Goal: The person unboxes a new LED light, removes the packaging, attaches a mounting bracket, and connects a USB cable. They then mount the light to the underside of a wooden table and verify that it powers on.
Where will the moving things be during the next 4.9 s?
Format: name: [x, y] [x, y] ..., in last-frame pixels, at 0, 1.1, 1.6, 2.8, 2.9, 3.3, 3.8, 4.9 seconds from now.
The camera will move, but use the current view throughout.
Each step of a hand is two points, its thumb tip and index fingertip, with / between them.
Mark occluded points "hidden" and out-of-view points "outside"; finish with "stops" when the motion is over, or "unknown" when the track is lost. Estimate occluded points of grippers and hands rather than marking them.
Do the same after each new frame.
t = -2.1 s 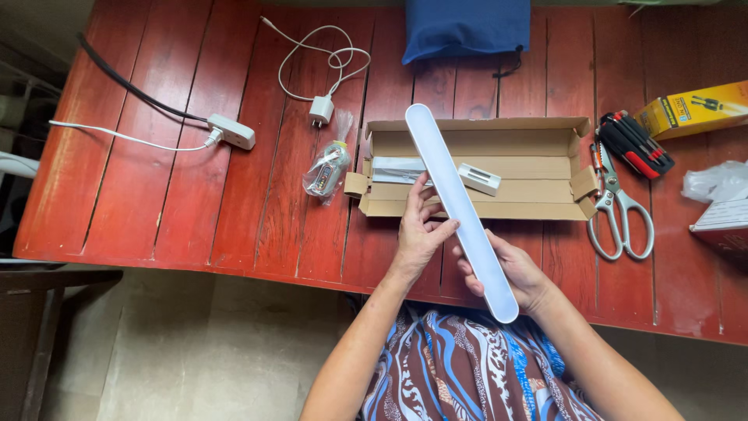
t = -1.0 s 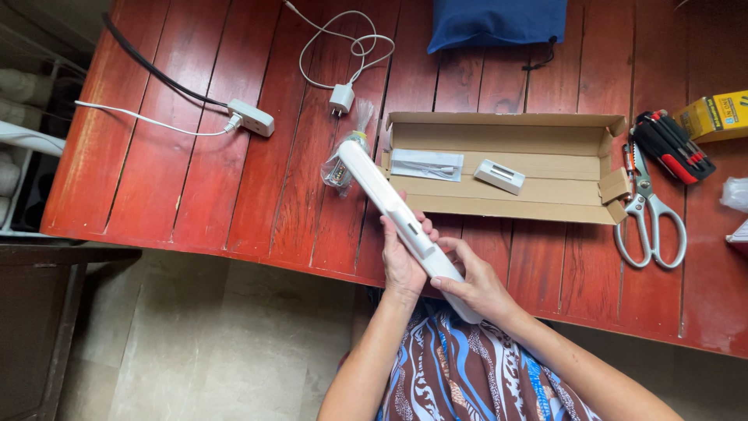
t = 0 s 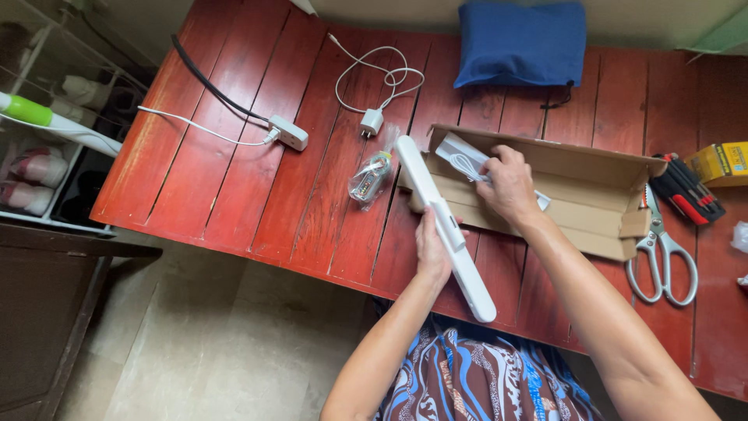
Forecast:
white LED light bar: [445, 228] [444, 208] [446, 208] [445, 208] [446, 208] [449, 216] [470, 209] [461, 221]
coiled white USB cable: [470, 170] [541, 236] [518, 241] stops
white mounting bracket: [541, 200] [541, 200] [541, 200] [541, 226] [544, 225] [532, 219] stops
white instruction leaflet: [460, 156] [460, 156] [460, 156] [460, 156] [460, 156] [460, 156] [460, 156] [515, 262]
left hand: [425, 209]/[443, 204] [464, 208]/[458, 179] [473, 217]/[474, 194] [440, 231]/[431, 197] [438, 230]/[432, 198] [446, 242]/[437, 210] [466, 224]/[453, 199] [467, 269]/[472, 264]
right hand: [482, 182]/[487, 170] [540, 249]/[540, 236] [518, 249]/[523, 239] [529, 239]/[539, 219] [529, 234]/[540, 213] [532, 237]/[553, 202] [533, 240]/[541, 226] [514, 265]/[500, 266]

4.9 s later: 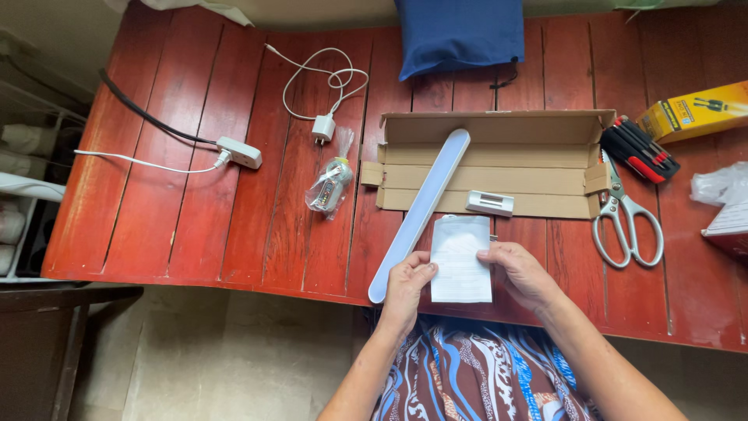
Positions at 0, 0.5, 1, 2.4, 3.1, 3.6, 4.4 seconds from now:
white instruction leaflet: [460, 258] [479, 280] [484, 288] [458, 244] [474, 255] [467, 248] [483, 237]
left hand: [435, 265]/[441, 259] [449, 282]/[455, 288] [451, 292]/[454, 302] [430, 263]/[439, 268] [443, 279]/[455, 277] [437, 270]/[444, 263] [481, 282]/[479, 253]
right hand: [483, 252]/[470, 255] [498, 273]/[484, 269] [499, 271]/[485, 278] [478, 254]/[481, 238] [496, 268]/[500, 250] [489, 274]/[495, 254] [492, 254]/[468, 253]

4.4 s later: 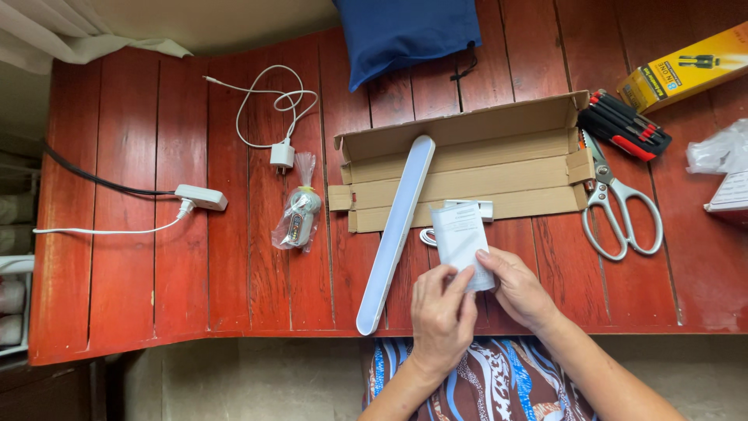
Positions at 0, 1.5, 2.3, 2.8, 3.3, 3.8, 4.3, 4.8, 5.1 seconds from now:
white instruction leaflet: [463, 247] [466, 257] [472, 265] [474, 264] [481, 257] [504, 214] [521, 207] [518, 209] [515, 210]
left hand: [470, 292]/[463, 263] [431, 274]/[442, 259] [440, 277]/[441, 252] [442, 272]/[435, 237] [451, 280]/[444, 241] [474, 258]/[471, 219] [489, 255]/[489, 212] [486, 252]/[488, 211] [485, 250]/[486, 212]
right hand: [484, 252]/[460, 252] [488, 268]/[478, 260] [494, 277]/[485, 266] [495, 275]/[487, 264] [502, 270]/[496, 257] [534, 240]/[525, 220] [551, 234]/[543, 214] [548, 234]/[540, 215] [544, 235]/[536, 217]

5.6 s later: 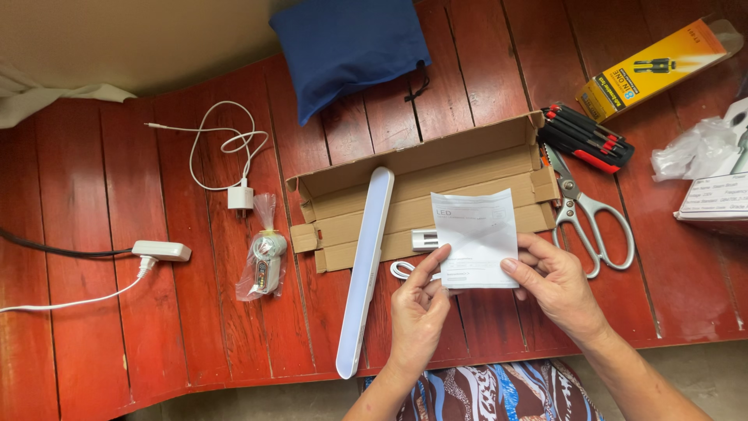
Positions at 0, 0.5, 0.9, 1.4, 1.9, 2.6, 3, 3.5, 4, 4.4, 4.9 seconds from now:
white instruction leaflet: [476, 240] [475, 239] [475, 238] [480, 236] [478, 237] [478, 235] [484, 227] [489, 212] [486, 183] [496, 173] [494, 177]
grey-handled scissors: [580, 208] [580, 208] [580, 208] [580, 208] [580, 208] [580, 208] [580, 208] [580, 208] [578, 195] [586, 230] [552, 270]
left hand: [446, 290]/[445, 249] [447, 287]/[447, 246] [447, 285]/[447, 244] [448, 285]/[434, 231] [449, 284]/[435, 232] [450, 280]/[437, 231] [452, 274]/[447, 231] [459, 275]/[462, 240] [494, 234]/[508, 196] [494, 227]/[507, 193] [435, 291]/[436, 276]
right hand: [508, 263]/[499, 241] [507, 260]/[498, 239] [508, 259]/[498, 240] [514, 257]/[501, 239] [513, 257]/[500, 241] [513, 254]/[500, 238] [512, 243]/[502, 228] [518, 235]/[522, 201] [554, 227]/[565, 203] [570, 229]/[591, 190] [545, 274]/[548, 236]

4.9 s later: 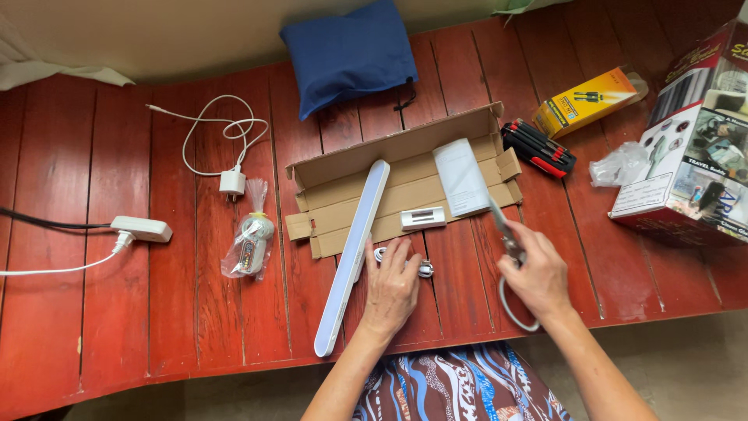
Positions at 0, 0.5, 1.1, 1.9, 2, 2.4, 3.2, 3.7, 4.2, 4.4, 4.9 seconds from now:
white mounting bracket: [423, 218] [423, 218] [423, 218] [456, 248] [476, 247] [515, 199] [518, 178] [517, 172] [513, 187] [518, 186] [477, 226]
white instruction leaflet: [462, 178] [462, 178] [462, 178] [462, 178] [462, 178] [462, 178] [462, 178] [462, 178] [471, 195] [451, 210] [429, 241]
grey-handled scissors: [513, 255] [485, 229] [496, 224] [496, 224] [496, 224] [495, 217] [514, 206] [513, 198] [528, 208] stops
left hand: [415, 271]/[417, 256] [389, 281]/[389, 269] [402, 312]/[392, 314] [451, 269]/[441, 245] [473, 277]/[461, 246] [468, 243]/[464, 212] [460, 243]/[455, 210] [447, 213]/[443, 191] [456, 195]/[459, 196] [434, 211]/[435, 209] [404, 254]/[409, 252]
right hand: [507, 256]/[510, 222] [474, 225]/[475, 197] [420, 282]/[418, 260] [456, 263]/[458, 238] [472, 256]/[469, 239] [494, 213]/[511, 189] [505, 199]/[517, 179] [513, 191]/[518, 169] [489, 198]/[496, 186] [489, 200]/[495, 191] [449, 246]/[461, 230]

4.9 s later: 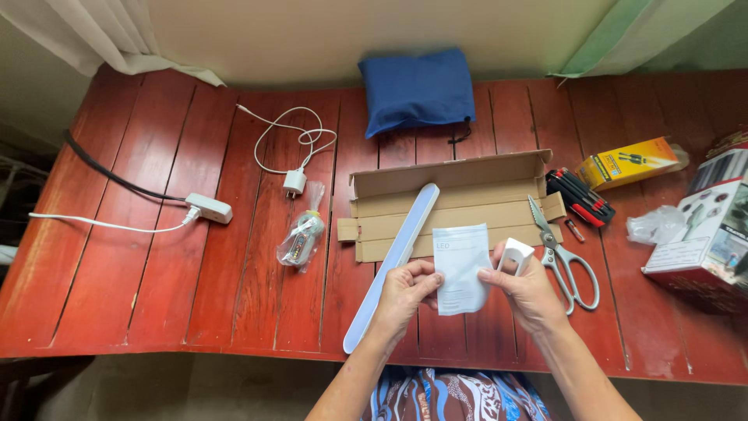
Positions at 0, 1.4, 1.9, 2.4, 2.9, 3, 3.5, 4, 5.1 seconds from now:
white mounting bracket: [514, 257] [520, 268] [533, 261] [564, 251] [558, 250] [558, 246] [547, 250] [542, 253] [477, 281]
white instruction leaflet: [462, 268] [471, 275] [478, 245] [503, 260] [507, 259] [500, 257] [489, 249] [485, 244] [490, 232]
left hand: [439, 275]/[443, 274] [448, 291]/[445, 258] [498, 270]/[510, 269] [499, 271]/[505, 248] [492, 268]/[494, 240] [486, 266]/[489, 247] [475, 259]/[477, 239] [473, 255]/[469, 232] [407, 284]/[385, 250]
right hand: [483, 274]/[495, 261] [494, 278]/[499, 259] [512, 267]/[510, 259] [534, 257]/[544, 249] [525, 255]/[539, 248] [545, 249]/[548, 235] [547, 251]/[543, 242] [542, 253]/[539, 243] [483, 285]/[474, 256]

